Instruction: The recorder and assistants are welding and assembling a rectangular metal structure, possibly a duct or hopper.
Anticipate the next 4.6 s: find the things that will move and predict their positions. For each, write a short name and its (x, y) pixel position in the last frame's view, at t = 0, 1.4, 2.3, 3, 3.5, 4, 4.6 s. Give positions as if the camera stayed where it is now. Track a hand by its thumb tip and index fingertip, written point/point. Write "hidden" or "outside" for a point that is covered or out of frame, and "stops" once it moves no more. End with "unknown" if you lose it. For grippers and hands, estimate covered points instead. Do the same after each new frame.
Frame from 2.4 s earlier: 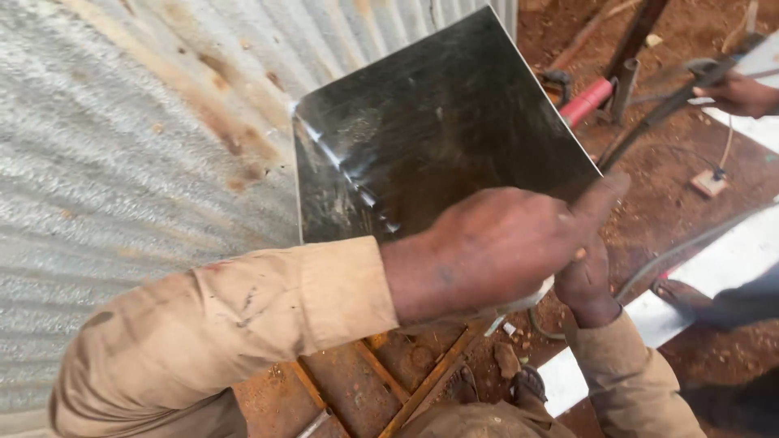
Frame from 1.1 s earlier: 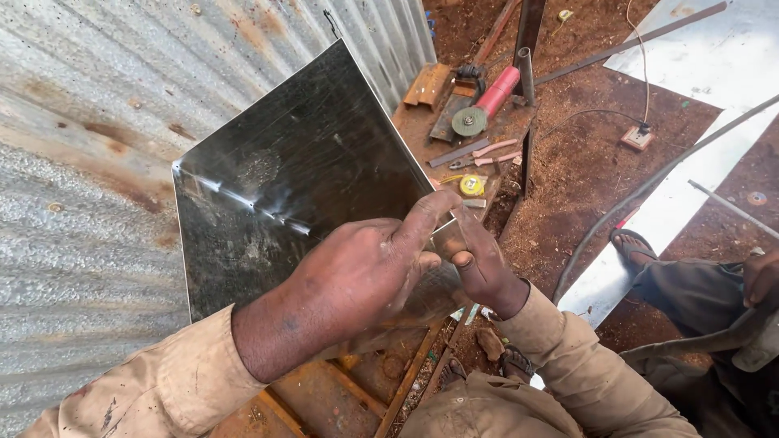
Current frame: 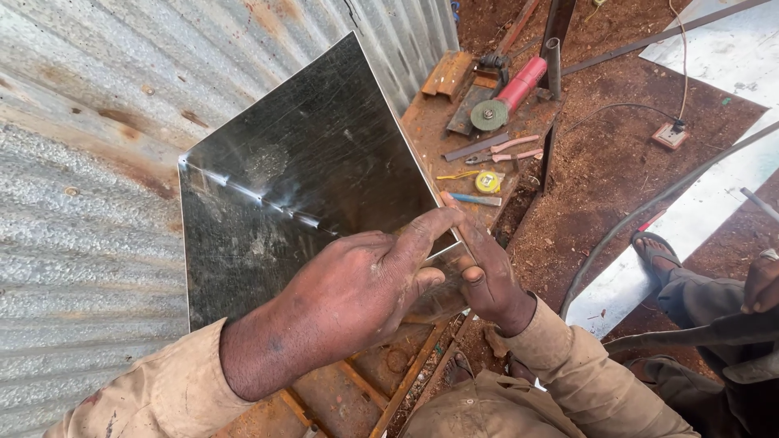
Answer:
welding electrode holder with rod: hidden hidden (770, 380) (709, 353) (659, 371) (623, 375) (743, 402)
shiny rectangular sheet metal duct: (323, 207) (313, 216) (303, 232) (296, 229) (298, 232) (294, 236) (290, 241)
left hand: (437, 288)/(450, 204) (423, 283)/(430, 210) (398, 298)/(425, 189) (394, 316)/(403, 185) (407, 329)/(397, 193) (395, 315)/(397, 195) (402, 318)/(401, 201)
right hand: (470, 270)/(452, 206) outside/(769, 324) (750, 376)/(729, 371) (719, 340)/(666, 360) (570, 230)/(548, 228) (426, 160)/(353, 125) (426, 170)/(361, 139)

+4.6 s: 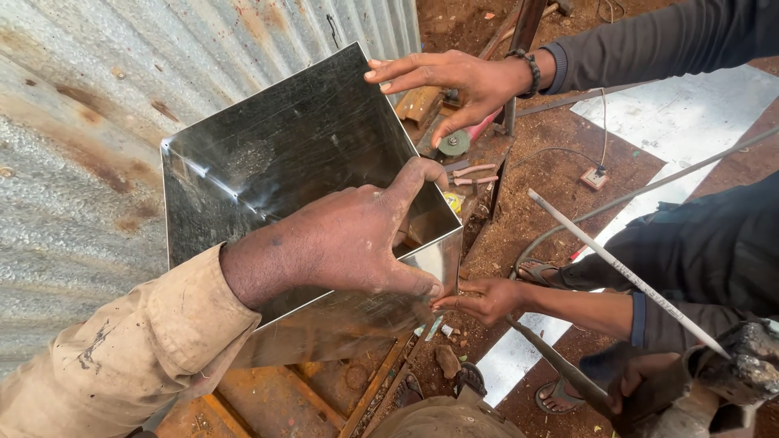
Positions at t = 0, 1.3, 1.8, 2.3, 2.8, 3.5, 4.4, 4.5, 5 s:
welding electrode holder with rod: (712, 387) (687, 362) (683, 368) (693, 387) (686, 412) (681, 370) (667, 368) (654, 359) (657, 335)
shiny rectangular sheet metal duct: (310, 195) (301, 189) (308, 181) (309, 181) (329, 167) (369, 168) (346, 220) (353, 215) (362, 213)
left hand: (426, 291)/(432, 173) (430, 280)/(423, 164) (429, 280)/(426, 161) (432, 282)/(429, 167) (440, 274)/(440, 160) (408, 269)/(415, 148) (462, 241)/(397, 245) (461, 234)/(392, 237) (443, 234)/(385, 243)
right hand: (444, 148)/(393, 101) (469, 276)/(450, 284) (460, 278)/(441, 288) (465, 292)/(443, 297) (455, 304)/(446, 297) (469, 293)/(459, 292) (468, 292)/(459, 291) (472, 287)/(459, 288) (472, 278)/(458, 284)

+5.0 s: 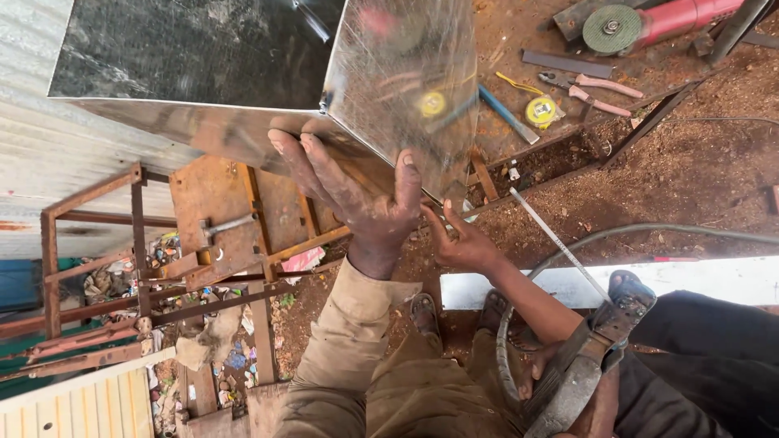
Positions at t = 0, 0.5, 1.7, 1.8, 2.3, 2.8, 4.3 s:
welding electrode holder with rod: (590, 353) (591, 334) (540, 227) stops
shiny rectangular sheet metal duct: (298, 85) (268, 84) (354, 156) (350, 154) (328, 138) (335, 146) (380, 187)
left hand: (406, 155)/(305, 139) (418, 169)/(312, 156) (417, 181)/(424, 172) (411, 184)/(426, 180) (411, 191)/(422, 182) (416, 187)/(428, 178) (421, 211)/(436, 229)
right hand: (456, 204)/(437, 202) (555, 234)/(545, 225) (505, 182)/(513, 168) (487, 193)/(491, 186) (449, 194)/(443, 173) (446, 185)/(438, 165) (447, 228)/(449, 216)

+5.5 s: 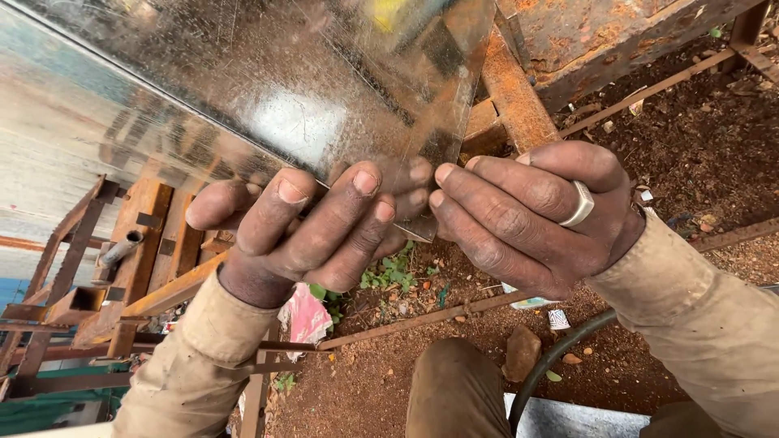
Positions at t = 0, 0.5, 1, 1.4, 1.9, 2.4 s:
shiny rectangular sheet metal duct: (268, 91) (270, 84) (278, 86) (278, 90) (276, 97) (303, 93)
left hand: (396, 227)/(387, 212) (414, 208)/(380, 197) (397, 216)/(377, 188) (408, 186)/(384, 190) (379, 183)/(383, 157) (382, 185)/(386, 151)
right hand: (437, 207)/(432, 196) (434, 205)/(454, 205) (434, 207)/(451, 207) (441, 220)/(445, 213) (508, 226)/(517, 235) (500, 259)/(510, 253)

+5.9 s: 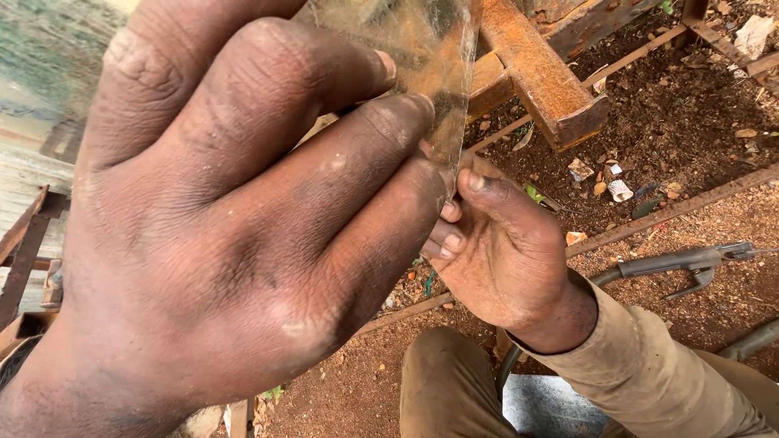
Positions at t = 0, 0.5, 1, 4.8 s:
welding electrode holder with rod: (688, 262) (688, 262) (688, 262) (631, 229)
shiny rectangular sheet metal duct: (389, 43) (379, 47) (361, 55) (408, 31)
right hand: (482, 174)/(465, 188) (502, 184)/(463, 209) (429, 303)/(446, 230) (634, 270)/(623, 237)

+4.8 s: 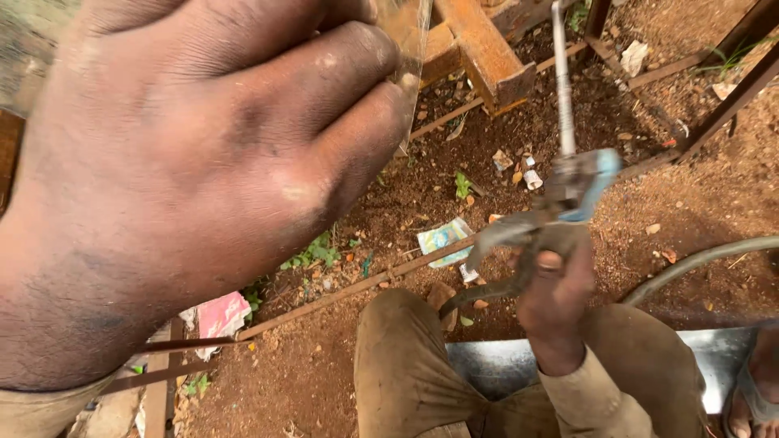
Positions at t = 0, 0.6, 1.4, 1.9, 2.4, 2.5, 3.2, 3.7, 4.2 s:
welding electrode holder with rod: (557, 225) (559, 209) (561, 207) (547, 189) (544, 186) (545, 186) (580, 260) (572, 261) (568, 262)
shiny rectangular sheet metal duct: (396, 30) outside outside outside outside outside outside outside outside
left hand: (255, 131)/(255, 93) (382, 94)/(393, 71) (412, 69)/(413, 54) (406, 64)/(411, 45) (406, 66)/(421, 42) (404, 68)/(417, 42) (378, 66)/(373, 49) (373, 73)/(366, 53) (381, 80)/(370, 53)
right hand: (557, 263)/(547, 237) (558, 237)/(545, 219) (553, 229)/(541, 210) (542, 213)/(532, 196) (541, 206)/(529, 196) (544, 207)/(532, 199) (614, 279)/(565, 265) (606, 279)/(558, 264) (604, 280)/(553, 263)

